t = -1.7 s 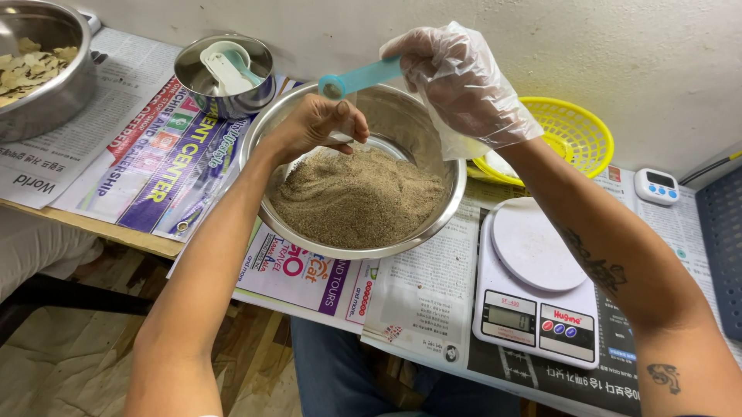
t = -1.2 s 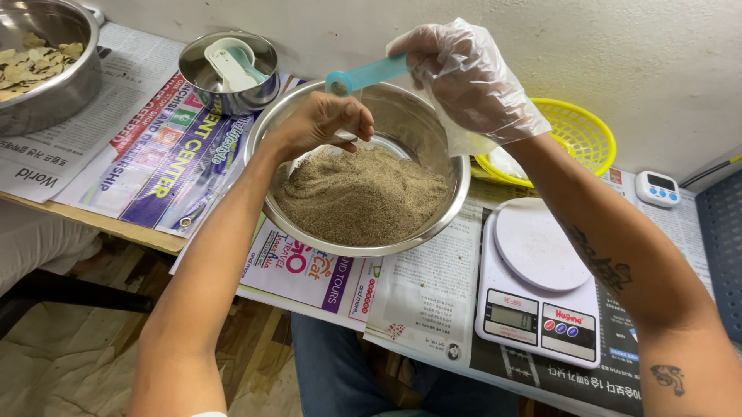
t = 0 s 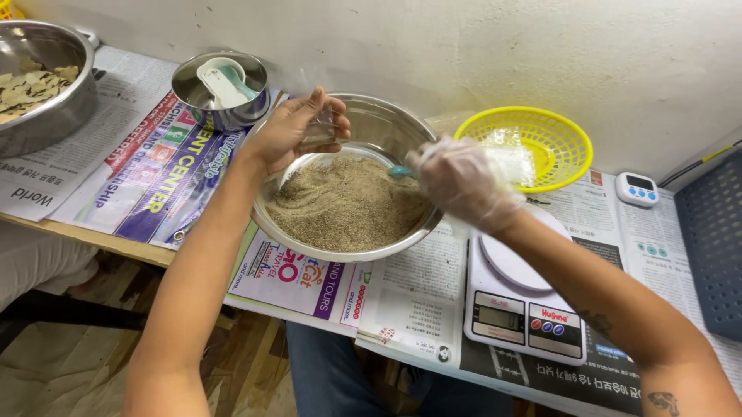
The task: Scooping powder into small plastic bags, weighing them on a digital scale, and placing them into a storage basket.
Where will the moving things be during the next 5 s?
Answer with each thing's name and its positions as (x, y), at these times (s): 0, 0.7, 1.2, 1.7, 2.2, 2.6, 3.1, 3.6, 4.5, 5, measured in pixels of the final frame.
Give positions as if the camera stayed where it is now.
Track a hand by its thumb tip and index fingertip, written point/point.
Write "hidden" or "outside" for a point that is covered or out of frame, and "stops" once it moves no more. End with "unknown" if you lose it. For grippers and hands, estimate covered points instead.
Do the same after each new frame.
blue plastic measuring scoop: (402, 173) (412, 179) (418, 183) stops
small clear plastic bag of powder: (318, 123) (470, 184) (534, 198) (540, 209) (532, 215) (539, 216) (536, 215) (540, 222) (536, 209) (533, 220)
left hand: (323, 90)/(343, 109) (511, 148)/(516, 155) (556, 202)/(547, 176) (540, 207)/(538, 192) (529, 221)/(529, 192) (532, 220)/(530, 195) (529, 220)/(531, 196) (538, 227)/(539, 200) (530, 220)/(527, 194) (533, 233)/(532, 208)
right hand: (411, 152)/(426, 169) (452, 199)/(455, 177) (541, 197)/(541, 195) (539, 217)/(546, 211) (530, 222)/(532, 216) (536, 223)/(541, 207) (542, 220)/(552, 210) (526, 228)/(534, 227) (545, 213)/(559, 196) (531, 225)/(546, 198)

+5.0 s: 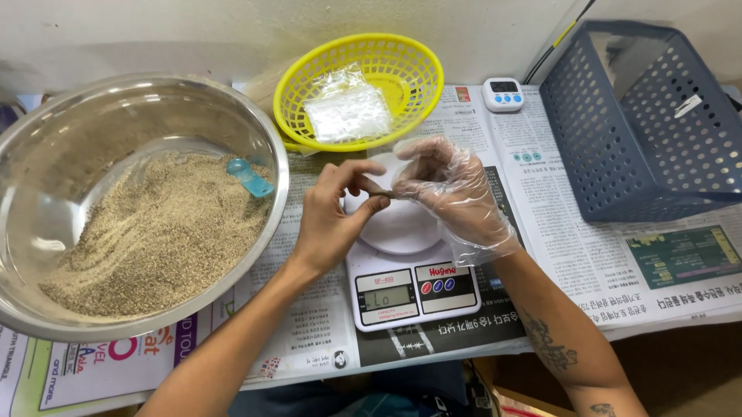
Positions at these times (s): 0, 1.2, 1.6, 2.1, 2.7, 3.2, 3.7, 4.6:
small clear plastic bag of powder: (387, 183) (384, 207) (393, 212) (392, 198) stops
left hand: (391, 199)/(380, 170) (379, 184)/(376, 193) (384, 195)/(374, 199) (374, 188)/(368, 186) (374, 188)/(370, 188) (374, 187)/(369, 188) (374, 190)/(367, 175) (379, 204)/(353, 160)
right hand: (383, 193)/(392, 154) (386, 211)/(390, 174) (428, 203)/(427, 194) (419, 315)/(418, 282) (421, 313)/(420, 286) (435, 305)/(429, 273) (433, 304)/(430, 274) (397, 177)/(395, 155)

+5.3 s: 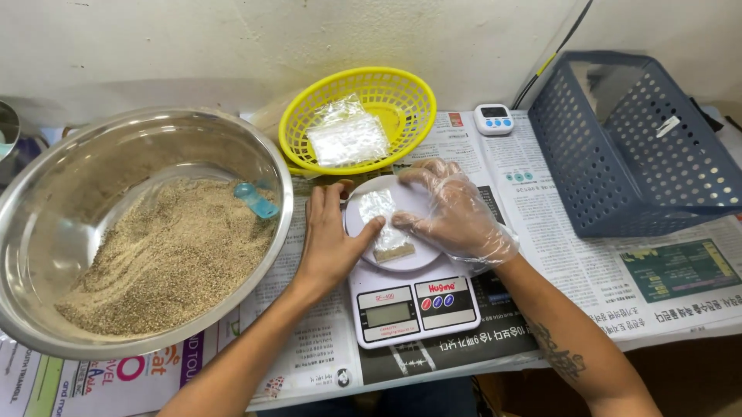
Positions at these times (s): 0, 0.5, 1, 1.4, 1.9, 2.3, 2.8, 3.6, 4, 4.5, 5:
small clear plastic bag of powder: (385, 226) (383, 236) (396, 224) (406, 221) (412, 208) (504, 183) (686, 107) (641, 98) (608, 112) (620, 95) (608, 102)
left hand: (379, 226)/(353, 190) (385, 211)/(374, 214) (397, 222)/(383, 198) (404, 230)/(389, 207) (412, 215)/(404, 196) (504, 185)/(498, 168) (682, 98)/(701, 53) (615, 79)/(628, 83) (624, 87)/(614, 91) (616, 56)/(616, 61) (608, 74)/(626, 64)
right hand: (387, 216)/(398, 181) (398, 224)/(402, 195) (400, 226)/(400, 211) (400, 223)/(397, 217) (406, 205)/(410, 196) (495, 184)/(501, 177) (678, 102)/(680, 101) (668, 95)/(666, 92) (623, 134)/(582, 125) (614, 135)/(580, 125) (587, 133)/(576, 116)

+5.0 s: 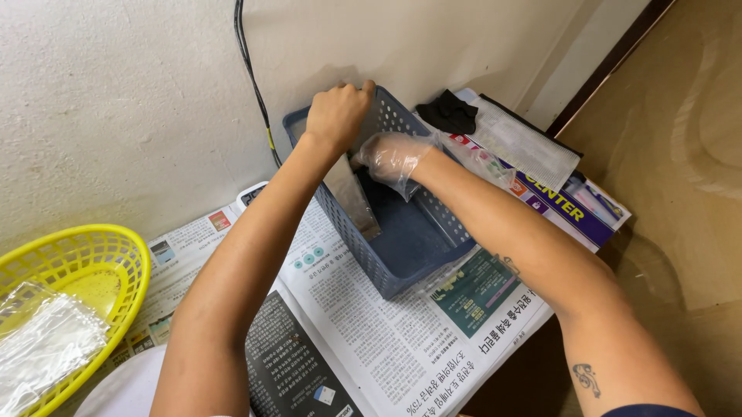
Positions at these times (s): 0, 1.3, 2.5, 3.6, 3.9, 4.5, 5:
small clear plastic bag of powder: (364, 137) hidden (359, 130) (371, 122) stops
left hand: (352, 109)/(363, 93) (355, 132)/(356, 131) (219, 168)/(218, 191) outside (60, 312)/(70, 311) (371, 177)/(366, 179) (391, 209)/(385, 178)
right hand: (370, 165)/(353, 152) (367, 157)/(376, 159) (380, 149)/(354, 130) (143, 266)/(111, 237) (135, 300)/(100, 289) (395, 180)/(392, 168) (401, 208)/(417, 196)

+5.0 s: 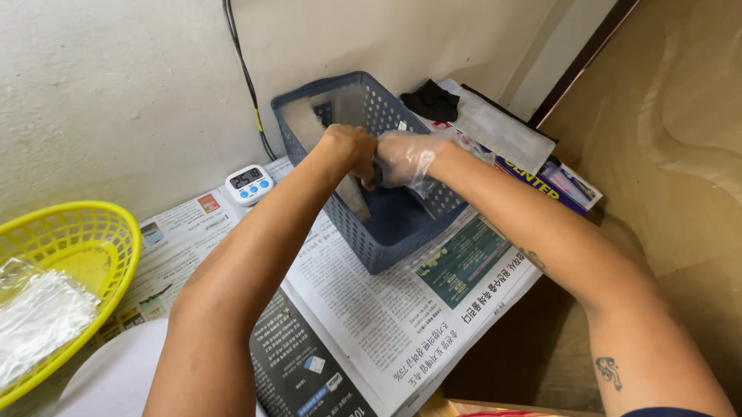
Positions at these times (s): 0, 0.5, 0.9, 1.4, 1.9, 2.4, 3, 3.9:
small clear plastic bag of powder: (349, 108) (349, 108) (349, 108) (360, 130) (354, 132) (352, 141) (342, 132) (339, 120)
left hand: (368, 191)/(363, 163) (368, 199)/(362, 160) (375, 167)/(362, 142) (353, 112)/(354, 110) (351, 96)/(353, 92) (357, 97)/(360, 80) (353, 89)/(358, 80) (330, 97)/(340, 90)
right hand: (377, 189)/(393, 177) (381, 192)/(390, 176) (359, 145)/(373, 141) (381, 128)/(385, 131) (362, 156)/(374, 155) (351, 157)/(362, 150) (361, 144)/(333, 141) (344, 130)/(331, 125)

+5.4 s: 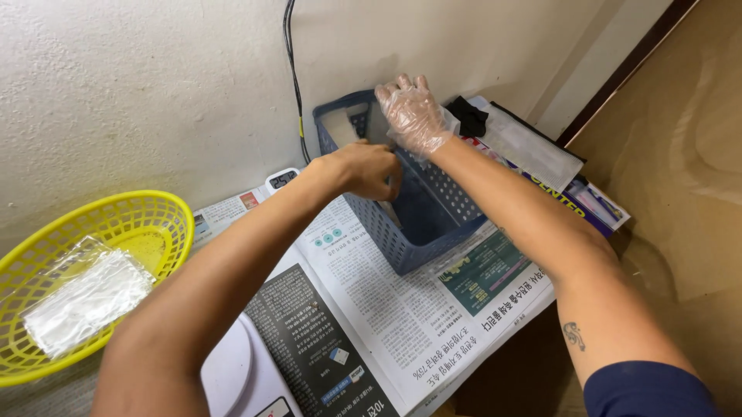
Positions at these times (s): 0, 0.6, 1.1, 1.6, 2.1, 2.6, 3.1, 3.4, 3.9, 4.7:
small clear plastic bag of powder: (380, 125) (399, 124) (430, 182) (380, 195) (385, 194) (383, 194) (378, 168) (380, 166) (372, 179) (376, 185)
left hand: (394, 188)/(392, 193) (389, 221)/(401, 208) (356, 197)/(378, 195) (358, 175)/(381, 156) (381, 194)/(389, 155) (359, 178)/(381, 163) (374, 173)/(386, 144) (385, 169)/(398, 132) (394, 153)/(386, 141) (376, 159)/(369, 139)
right hand: (392, 131)/(380, 95) (404, 97)/(391, 98) (447, 159)/(415, 169) (383, 186)/(375, 178) (377, 203)/(375, 187) (399, 243)/(396, 180) (379, 206)/(385, 168) (381, 207)/(379, 179) (369, 215)/(388, 186) (364, 217)/(375, 190)

